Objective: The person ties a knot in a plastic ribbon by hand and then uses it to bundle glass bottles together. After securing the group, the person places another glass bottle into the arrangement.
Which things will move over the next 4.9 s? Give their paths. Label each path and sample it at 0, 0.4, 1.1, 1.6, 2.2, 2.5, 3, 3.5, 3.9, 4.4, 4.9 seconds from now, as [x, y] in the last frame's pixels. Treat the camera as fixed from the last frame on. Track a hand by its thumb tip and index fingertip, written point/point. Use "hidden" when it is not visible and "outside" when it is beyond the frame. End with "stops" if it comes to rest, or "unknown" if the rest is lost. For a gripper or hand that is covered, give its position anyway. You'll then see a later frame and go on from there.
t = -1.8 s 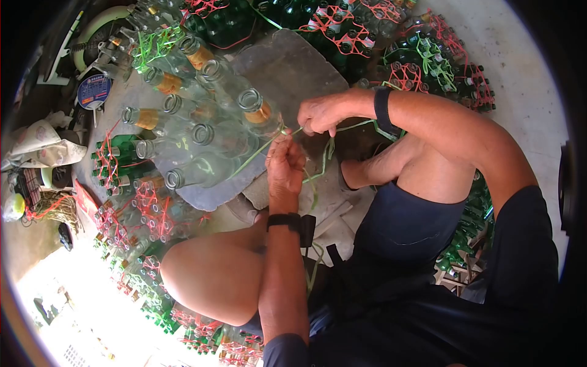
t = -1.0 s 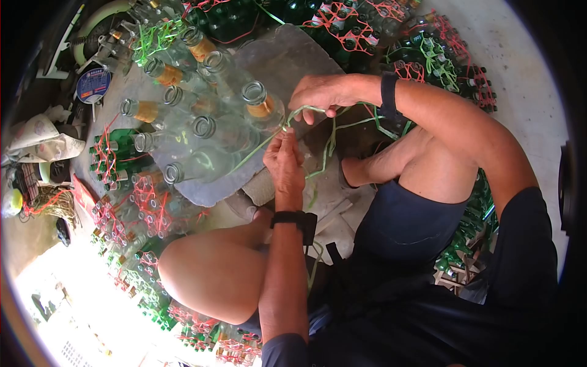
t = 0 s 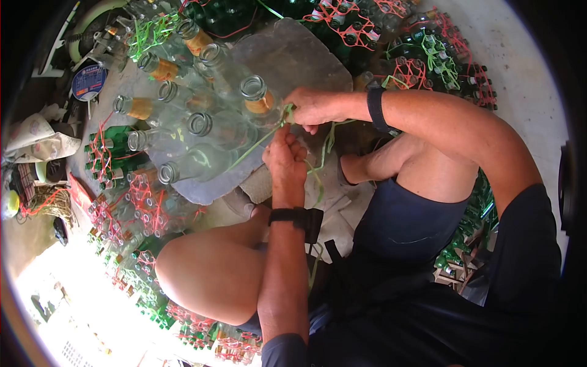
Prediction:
green plastic ribbon: [285, 117] [285, 119] [285, 117] [285, 120] [285, 121] [284, 123] [284, 127] [286, 128] [285, 129] [282, 132] [287, 161]
left hand: [285, 123]/[285, 132] [282, 121]/[288, 132] [285, 123]/[286, 130] [286, 124]/[288, 131] [287, 123]/[290, 128] [287, 123]/[291, 129] [278, 126]/[283, 134] [282, 130]/[278, 139] [281, 131]/[277, 141] [286, 142]/[288, 143] [300, 181]/[297, 172]
right hand: [288, 119]/[295, 125] [291, 120]/[295, 125] [289, 123]/[291, 128] [287, 125]/[294, 131] [289, 124]/[299, 128] [287, 122]/[292, 129] [284, 113]/[290, 118] [285, 119]/[290, 122] [285, 115]/[288, 117] [305, 100]/[308, 102] [385, 44]/[382, 42]

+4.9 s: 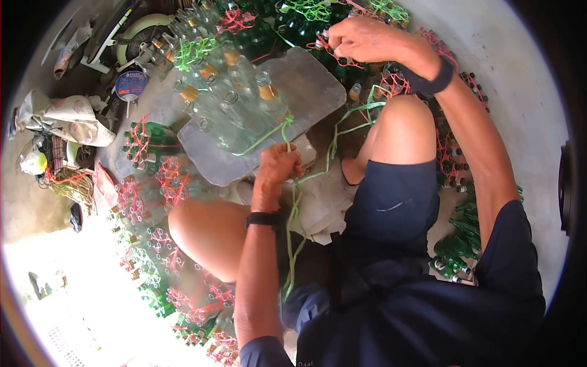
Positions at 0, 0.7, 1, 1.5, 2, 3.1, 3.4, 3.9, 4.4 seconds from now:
green plastic ribbon: [288, 139] [311, 156] [315, 142] [310, 145] [307, 138] [286, 125] [314, 134] [326, 103] [293, 142]
left hand: [297, 154]/[296, 151] [332, 131]/[334, 118] [316, 124]/[324, 113] [294, 117]/[308, 111] [297, 110]/[309, 102] [307, 124]/[310, 118] [336, 153]/[335, 144] [308, 153]/[302, 139] [243, 114]/[217, 98]
right hand: [340, 48]/[341, 49] [320, 251]/[310, 216] [336, 220]/[330, 205] [339, 189]/[338, 164] [301, 269]/[291, 236] [321, 254]/[314, 235] [340, 166]/[348, 146] [356, 91]/[347, 86] [267, 40]/[260, 37]

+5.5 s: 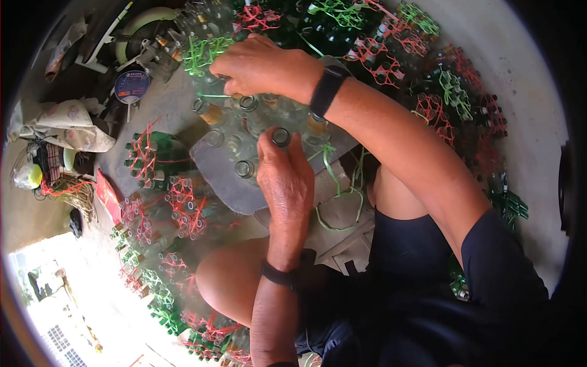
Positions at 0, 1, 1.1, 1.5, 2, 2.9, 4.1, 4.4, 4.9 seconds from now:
left hand: [294, 139]/[280, 132] [296, 142]/[290, 143] [297, 143]/[290, 143] [305, 149]/[290, 143] [310, 153]/[295, 147] [313, 157]/[299, 150] [313, 159]/[295, 147] stops
right hand: [232, 84]/[226, 74] [232, 86]/[227, 76] [231, 87]/[226, 77] [231, 89]/[227, 74] [234, 87]/[230, 74] [234, 85]/[225, 75] [265, 122]/[263, 113] [266, 122]/[266, 115] [266, 118]/[277, 114]

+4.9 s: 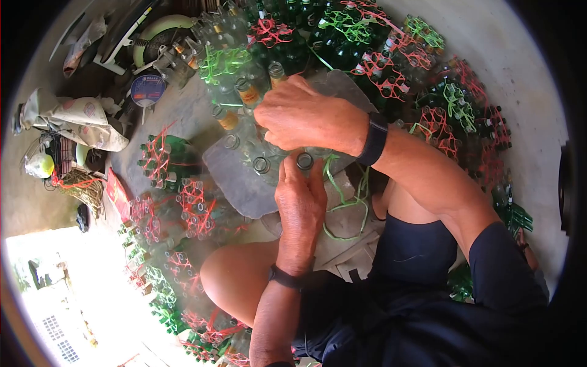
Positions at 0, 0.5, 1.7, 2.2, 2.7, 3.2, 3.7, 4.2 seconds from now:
bundle of clear glass bottles: [263, 136] [266, 130] [263, 137] [265, 131] [274, 128] stops
clear glass bottle with gold neck label: hidden [400, 130] [400, 130] [400, 130] [400, 130] [397, 131] [395, 132] [422, 127]
left hand: [318, 165]/[301, 153] [307, 161]/[295, 156] [317, 165]/[297, 154] [319, 165]/[295, 148] [313, 163]/[299, 148] [309, 139]/[296, 115] [308, 139]/[295, 118] [306, 141]/[290, 121]
right hand: [276, 126]/[286, 122] [262, 132]/[265, 129] [288, 137]/[286, 127] [286, 139]/[296, 126] [354, 48]/[366, 50] [400, 126]/[402, 117] [397, 129]/[401, 126] [437, 116]/[445, 114]

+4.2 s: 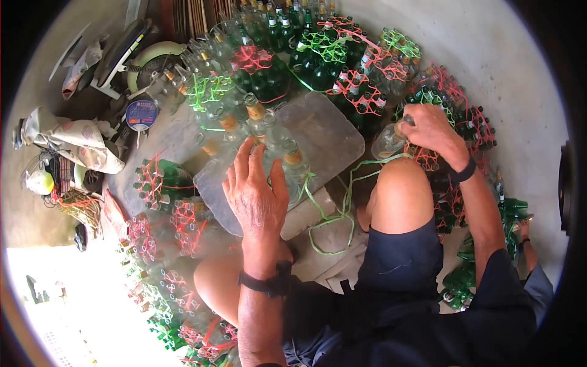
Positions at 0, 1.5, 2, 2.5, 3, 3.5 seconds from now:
clear glass bottle with gold neck label: [391, 139] [223, 117] [225, 132] [227, 140] [234, 147] [234, 147]
right hand: [406, 125]/[414, 123] [221, 88]/[243, 77] [224, 112]/[238, 103] [227, 127]/[233, 117] [233, 141]/[236, 128] [233, 140]/[244, 126]

